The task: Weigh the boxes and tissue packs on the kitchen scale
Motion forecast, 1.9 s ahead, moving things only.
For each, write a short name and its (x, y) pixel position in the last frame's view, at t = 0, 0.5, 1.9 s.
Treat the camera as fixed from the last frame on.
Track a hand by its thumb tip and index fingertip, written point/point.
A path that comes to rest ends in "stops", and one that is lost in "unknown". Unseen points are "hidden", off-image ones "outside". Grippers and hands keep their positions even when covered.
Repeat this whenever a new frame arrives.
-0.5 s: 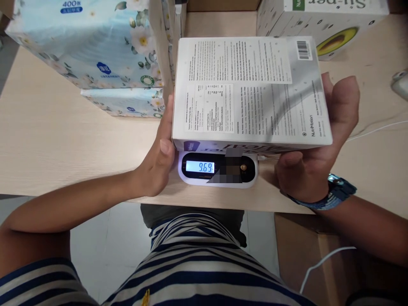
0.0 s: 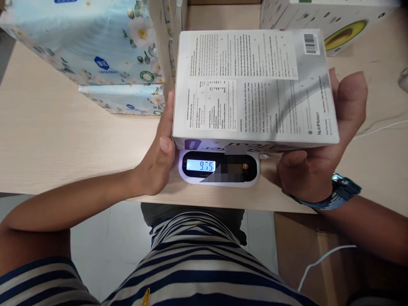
white and brown Super Meal box: (254, 89) (237, 99) outside
right hand: (286, 170)/(356, 77) (287, 147)/(322, 77) unknown

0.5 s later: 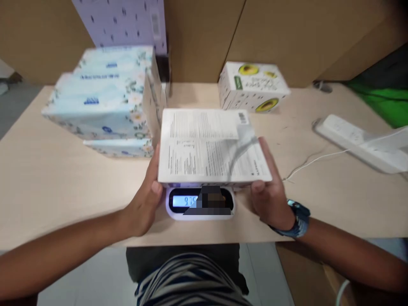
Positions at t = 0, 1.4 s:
white and brown Super Meal box: (212, 146) (299, 31)
right hand: (251, 183)/(262, 134) (296, 66)/outside

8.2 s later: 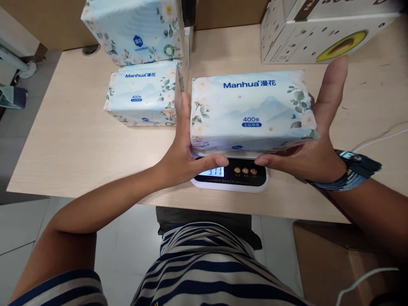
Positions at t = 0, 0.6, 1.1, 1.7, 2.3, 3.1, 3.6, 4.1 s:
blue floral Manhua tissue pack: (253, 112) (252, 112) (251, 113) (321, 83) (325, 56) (347, 47) stops
blue floral Manhua tissue pack: (143, 96) (143, 96) (143, 96) (143, 96) (143, 96) (136, 100) (228, 98) (241, 108)
left hand: (234, 164)/(184, 81) (232, 161)/(178, 79) (231, 155)/(178, 74) (216, 158)/(175, 91) (213, 146)/(187, 102) (50, 49)/(111, 72) (182, 83)/(204, 48) (194, 132)/(189, 78)
right hand: (246, 176)/(341, 59) (251, 177)/(337, 63) (247, 173)/(328, 64) (349, 110)/outside (299, 84)/(298, 56) (150, 99)/(166, 62) (323, 136)/(332, 49) (287, 158)/(351, 86)

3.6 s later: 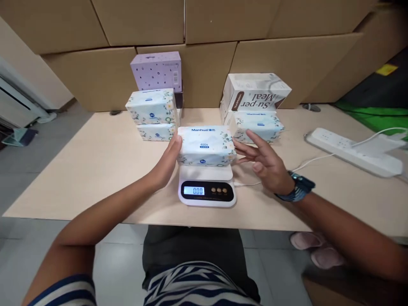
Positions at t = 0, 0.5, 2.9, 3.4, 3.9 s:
blue floral Manhua tissue pack: (206, 145) (213, 150) (208, 145) (202, 146) (205, 151)
left hand: (179, 138)/(190, 123) (186, 163)/(183, 135) (196, 173)/(180, 136) (196, 162)/(172, 132) (189, 162)/(170, 130)
right hand: (253, 164)/(246, 127) (246, 181)/(257, 142) unknown

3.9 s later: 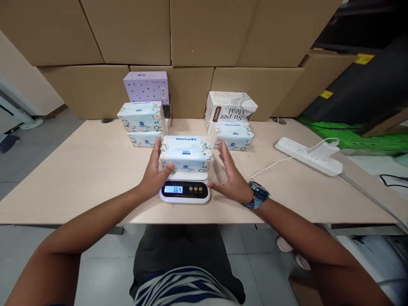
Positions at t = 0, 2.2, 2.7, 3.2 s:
blue floral Manhua tissue pack: (186, 154) (237, 120) (243, 121) (243, 121)
blue floral Manhua tissue pack: (141, 116) (141, 116) (141, 116) (166, 78)
right hand: (206, 188)/(223, 141) (231, 132)/(260, 97) (163, 86)/(174, 77) (229, 73)/(180, 60)

